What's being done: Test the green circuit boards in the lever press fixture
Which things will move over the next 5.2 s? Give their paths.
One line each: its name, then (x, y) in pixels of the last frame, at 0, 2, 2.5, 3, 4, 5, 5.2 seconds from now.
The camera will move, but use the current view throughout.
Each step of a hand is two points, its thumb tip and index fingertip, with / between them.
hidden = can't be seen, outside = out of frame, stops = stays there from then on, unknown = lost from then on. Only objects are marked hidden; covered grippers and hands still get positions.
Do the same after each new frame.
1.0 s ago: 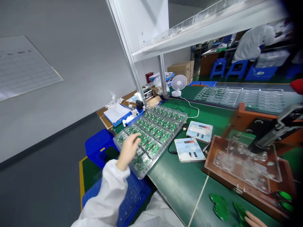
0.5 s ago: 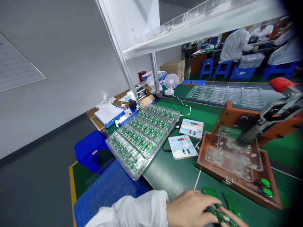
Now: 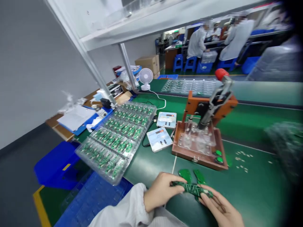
bunch of green circuit boards: (192, 189) (179, 173) stops
green oval circuit board: hidden hidden (81, 147) (157, 159) (179, 144) (187, 142) (189, 141)
green oval circuit board: hidden hidden hidden hidden (225, 166) (207, 147) (207, 146)
left hand: (184, 190)/(188, 184) (84, 147)/(84, 148) (84, 147)/(83, 147) (143, 158)/(147, 160) (180, 141)/(179, 139) (183, 135)/(185, 130) (179, 149)/(185, 148)

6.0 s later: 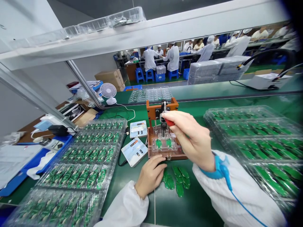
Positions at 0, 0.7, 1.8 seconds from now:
left hand: (161, 169)/(167, 167) (152, 154)/(154, 154) (140, 155)/(138, 133)
right hand: (171, 127)/(162, 116) (171, 137)/(166, 130) (170, 138)/(169, 128)

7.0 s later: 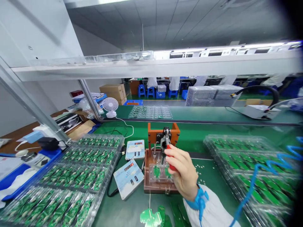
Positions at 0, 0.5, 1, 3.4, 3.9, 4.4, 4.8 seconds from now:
red-handled press lever: (171, 159) (166, 111) stops
green oval circuit board: (168, 172) (168, 172) (168, 172) outside hidden hidden hidden
green oval circuit board: hidden hidden hidden hidden hidden (148, 216) (151, 226)
right hand: (172, 171)/(166, 159) (163, 102)/(160, 110) (191, 151)/(186, 147) outside outside (190, 223)/(183, 214) (192, 226)/(179, 205)

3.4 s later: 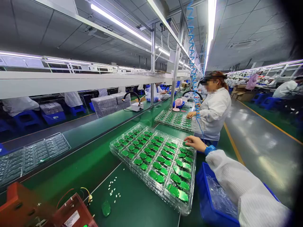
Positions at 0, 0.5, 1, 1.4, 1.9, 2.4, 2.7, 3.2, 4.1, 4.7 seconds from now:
right hand: (184, 143)/(185, 142) (174, 146)/(173, 148) outside outside outside outside outside outside unknown

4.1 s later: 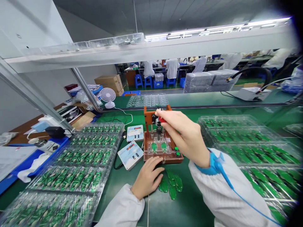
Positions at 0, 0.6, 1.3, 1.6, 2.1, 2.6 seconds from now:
red-handled press lever: (162, 119) (161, 126) stops
left hand: (160, 174)/(165, 170) (160, 173)/(165, 171) (141, 151)/(142, 141) (138, 158)/(138, 136) (137, 157)/(135, 136) (134, 160)/(135, 137)
right hand: (165, 124)/(155, 110) (164, 141)/(159, 132) stops

